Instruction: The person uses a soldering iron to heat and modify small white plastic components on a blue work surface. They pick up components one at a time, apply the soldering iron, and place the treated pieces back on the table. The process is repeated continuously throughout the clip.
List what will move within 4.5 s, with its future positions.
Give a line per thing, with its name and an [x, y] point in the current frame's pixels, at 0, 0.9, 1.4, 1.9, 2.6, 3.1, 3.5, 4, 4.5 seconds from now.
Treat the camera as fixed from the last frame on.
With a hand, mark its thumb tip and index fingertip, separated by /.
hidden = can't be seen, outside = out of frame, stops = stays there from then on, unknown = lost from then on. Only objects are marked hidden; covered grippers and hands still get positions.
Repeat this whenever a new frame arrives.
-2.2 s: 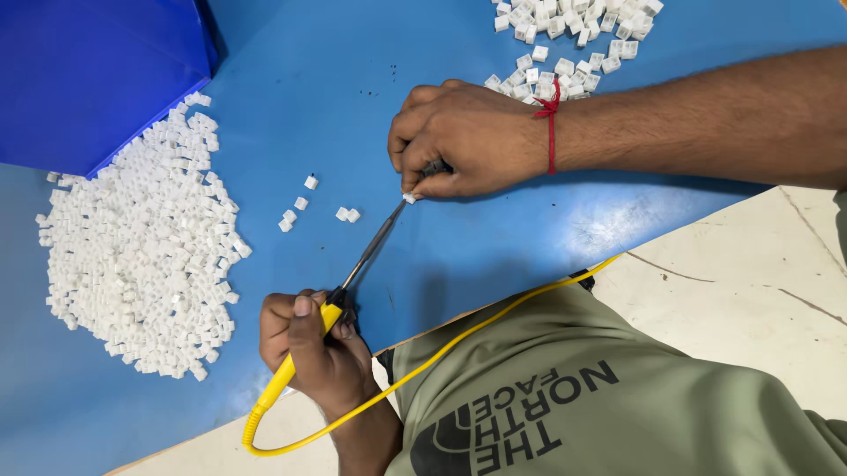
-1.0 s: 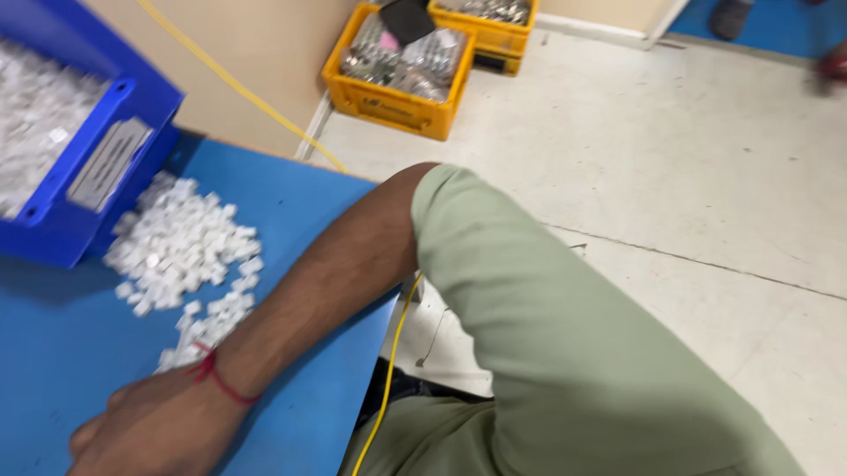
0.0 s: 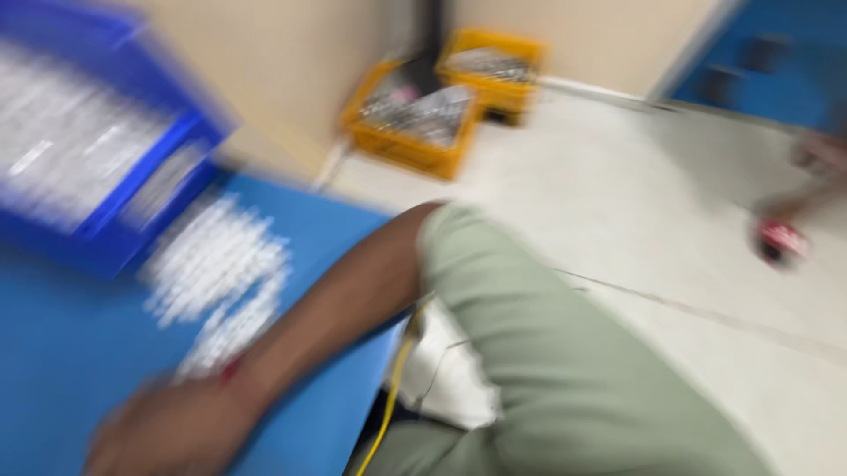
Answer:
small white plastic component: hidden hidden hidden hidden outside [116, 475] outside outside outside
right hand: outside [147, 470]/[136, 467] outside outside [141, 468]/[100, 472] [133, 474]/[123, 470] [136, 467]/[124, 466] [137, 467]/[128, 463] outside/[116, 471]

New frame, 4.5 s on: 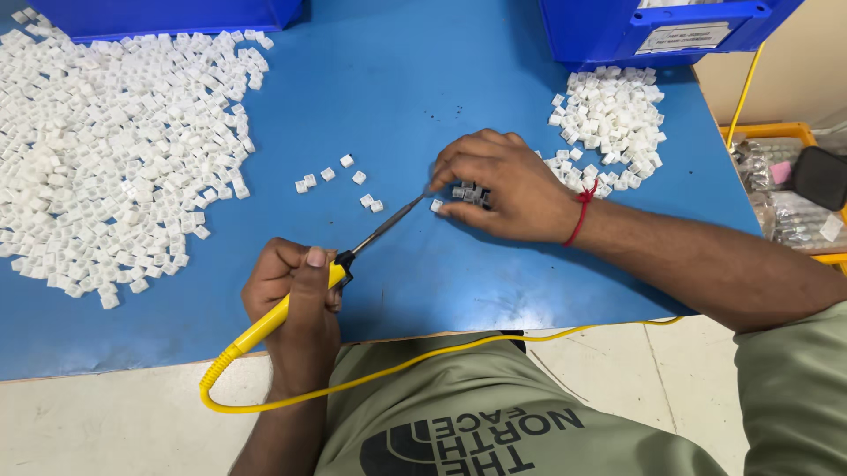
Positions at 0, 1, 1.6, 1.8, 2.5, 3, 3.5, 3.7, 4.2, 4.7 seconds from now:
small white plastic component: [435, 205] [436, 206] [434, 207] [349, 173] stops
small white plastic component: hidden hidden hidden [457, 193] [439, 210] stops
left hand: [315, 253]/[319, 273] [331, 256]/[333, 278] [305, 255]/[304, 275] [301, 254]/[300, 277] [302, 254]/[304, 273] [303, 257]/[305, 273] [304, 256]/[306, 273] [303, 258]/[303, 272] [309, 257]/[313, 273] [332, 262]/[335, 280]
right hand: [446, 216]/[444, 199] [446, 214]/[444, 208] [444, 230]/[442, 201] [452, 216]/[441, 180] [448, 218]/[442, 212] [456, 218]/[445, 220] [454, 225]/[451, 218] [449, 229]/[444, 218] [460, 222]/[447, 209] [457, 220]/[452, 213]

